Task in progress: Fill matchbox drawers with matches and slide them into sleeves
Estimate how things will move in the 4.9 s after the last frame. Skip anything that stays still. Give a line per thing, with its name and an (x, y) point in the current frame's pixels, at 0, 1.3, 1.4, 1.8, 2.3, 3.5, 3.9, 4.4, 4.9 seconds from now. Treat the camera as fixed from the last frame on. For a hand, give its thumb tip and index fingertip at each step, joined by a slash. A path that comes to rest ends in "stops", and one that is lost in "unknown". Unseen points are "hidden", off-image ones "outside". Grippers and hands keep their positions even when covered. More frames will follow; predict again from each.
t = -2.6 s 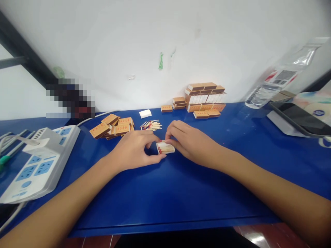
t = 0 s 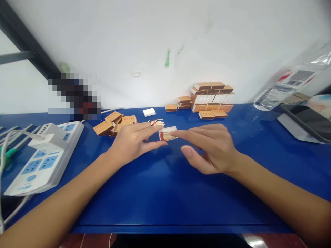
white matchbox drawer: (168, 134) (173, 155) (172, 153) (169, 146) stops
red-tipped match: hidden (159, 131) (163, 131) (173, 138) (172, 139) hidden hidden hidden hidden
red-tipped match: hidden hidden (165, 128) (176, 136) (175, 131) stops
left hand: (166, 143)/(166, 127) (173, 164)/(167, 155) (171, 161)/(167, 153) (168, 154)/(165, 144) (168, 155)/(168, 145) (169, 155)/(166, 148) stops
right hand: (181, 146)/(169, 138) (163, 129)/(165, 131) (169, 129)/(172, 131) (182, 138)/(184, 140) (178, 140)/(177, 142) (184, 133)/(188, 138) (179, 135)/(181, 137) (177, 136)/(180, 138) (176, 130)/(178, 131)

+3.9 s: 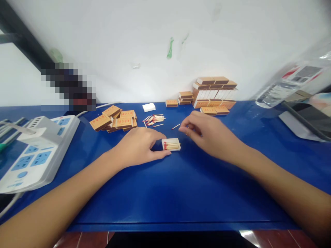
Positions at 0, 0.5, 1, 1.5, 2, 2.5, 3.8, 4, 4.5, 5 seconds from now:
white matchbox drawer: (171, 145) (171, 144) (171, 143) (170, 144) (169, 140) (169, 142) (177, 158) (171, 148) stops
red-tipped match: (176, 127) (176, 127) (174, 126) (169, 141) hidden hidden hidden hidden hidden hidden
left hand: (169, 152)/(165, 145) (168, 151)/(165, 144) (168, 151)/(165, 143) (168, 152)/(163, 144) (168, 149)/(164, 141) (166, 149)/(163, 141) (175, 166)/(168, 159) (170, 156)/(165, 149) (169, 155)/(162, 150) (169, 156)/(162, 148)
right hand: (180, 131)/(182, 133) (179, 132)/(181, 134) (177, 126)/(179, 127) (175, 143)/(174, 144) (174, 131)/(176, 133) (182, 122)/(185, 127) (159, 126)/(162, 127) (169, 126)/(172, 128) (161, 123)/(162, 122) (161, 122)/(164, 124)

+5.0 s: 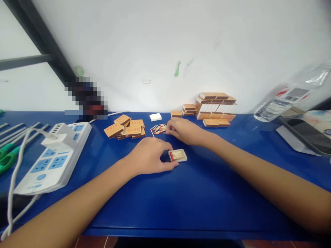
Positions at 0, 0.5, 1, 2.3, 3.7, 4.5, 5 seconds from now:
white matchbox drawer: (177, 156) (178, 156) (177, 154) (176, 148) (173, 146) stops
red-tipped match: hidden (167, 135) (178, 138) (183, 135) (182, 137) (175, 141) hidden
left hand: (177, 163)/(170, 156) (177, 163)/(171, 156) (176, 161)/(171, 154) (174, 157)/(171, 147) (171, 154)/(168, 143) (172, 153)/(169, 144) (170, 151)/(168, 142)
right hand: (168, 131)/(170, 133) (170, 134)/(172, 135) (183, 140)/(186, 143) (189, 135)/(190, 137) (187, 135)/(189, 138) (180, 143)/(180, 144) (182, 141)/(184, 143)

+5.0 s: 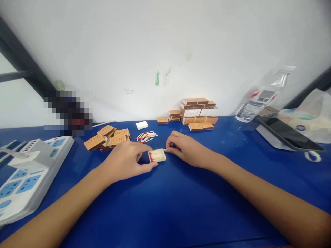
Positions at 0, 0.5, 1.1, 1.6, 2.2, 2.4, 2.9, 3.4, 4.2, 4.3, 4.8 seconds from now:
white matchbox drawer: (157, 156) (155, 150) (158, 155) (159, 155) (158, 154) (155, 146) (157, 145) (157, 146) stops
red-tipped match: (164, 149) (166, 147) (164, 138) (158, 148) hidden hidden hidden hidden hidden hidden hidden
red-tipped match: hidden hidden (170, 148) (170, 148) (170, 148) (166, 149) (169, 140) (163, 134) (158, 144) hidden hidden
left hand: (153, 160)/(152, 151) (153, 158)/(151, 148) (154, 159)/(152, 150) (156, 161)/(155, 151) (155, 158)/(154, 149) (153, 153)/(151, 142) (156, 154)/(154, 144) stops
right hand: (167, 148)/(169, 150) (168, 147)/(172, 148) (167, 138)/(170, 140) (162, 146)/(162, 150) (167, 140)/(165, 142) (168, 146)/(170, 145) (172, 140)/(175, 142) (170, 136)/(170, 138) (166, 146)/(165, 149) (167, 145)/(164, 146) (168, 138)/(167, 141)

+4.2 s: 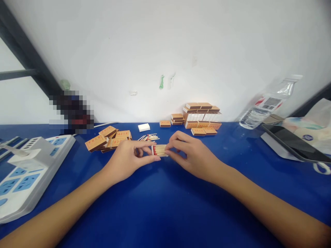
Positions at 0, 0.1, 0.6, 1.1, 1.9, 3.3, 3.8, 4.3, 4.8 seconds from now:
white matchbox drawer: (160, 150) (161, 152) (161, 152) (141, 126) (151, 139) (157, 146) (152, 139) (157, 145) (156, 143)
red-tipped match: hidden hidden hidden (151, 140) (166, 135) (158, 144) hidden hidden hidden
red-tipped match: hidden hidden hidden hidden (160, 144) hidden (166, 133) (159, 142) hidden
left hand: (161, 160)/(159, 148) (161, 159)/(159, 148) (160, 157)/(158, 148) (144, 132)/(137, 124) (152, 145)/(147, 134) (157, 154)/(155, 141) (155, 148)/(150, 138) (158, 154)/(156, 140) (157, 151)/(153, 138)
right hand: (169, 151)/(168, 153) (170, 149)/(167, 150) (172, 142)/(170, 145) (158, 146)/(151, 141) (171, 134)/(171, 138) (162, 144)/(162, 146) (172, 133)/(171, 135) (167, 141)/(166, 143) (167, 140)/(166, 143)

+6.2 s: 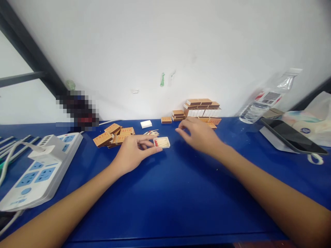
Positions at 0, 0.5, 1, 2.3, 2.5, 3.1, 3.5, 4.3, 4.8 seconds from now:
white matchbox drawer: (162, 143) (162, 141) (160, 137) (156, 147) (164, 123) hidden hidden hidden hidden
orange matchbox sleeve: (199, 127) (197, 128) (174, 138) (164, 146) (169, 122) (164, 117) (163, 119) (162, 117) (161, 116)
left hand: (161, 148)/(158, 137) (161, 147)/(158, 136) (159, 145)/(156, 133) (158, 142)/(165, 145) (158, 137)/(156, 139) (158, 143)/(155, 153) (159, 145)/(156, 154) (161, 150)/(159, 156) (165, 166)/(160, 169)
right hand: (179, 128)/(181, 131) (194, 132)/(195, 126) (174, 144)/(171, 135) (163, 157)/(157, 143) (169, 128)/(169, 117) (167, 120)/(163, 114) (165, 120)/(162, 119) (156, 122)/(152, 121) (125, 151)/(126, 137)

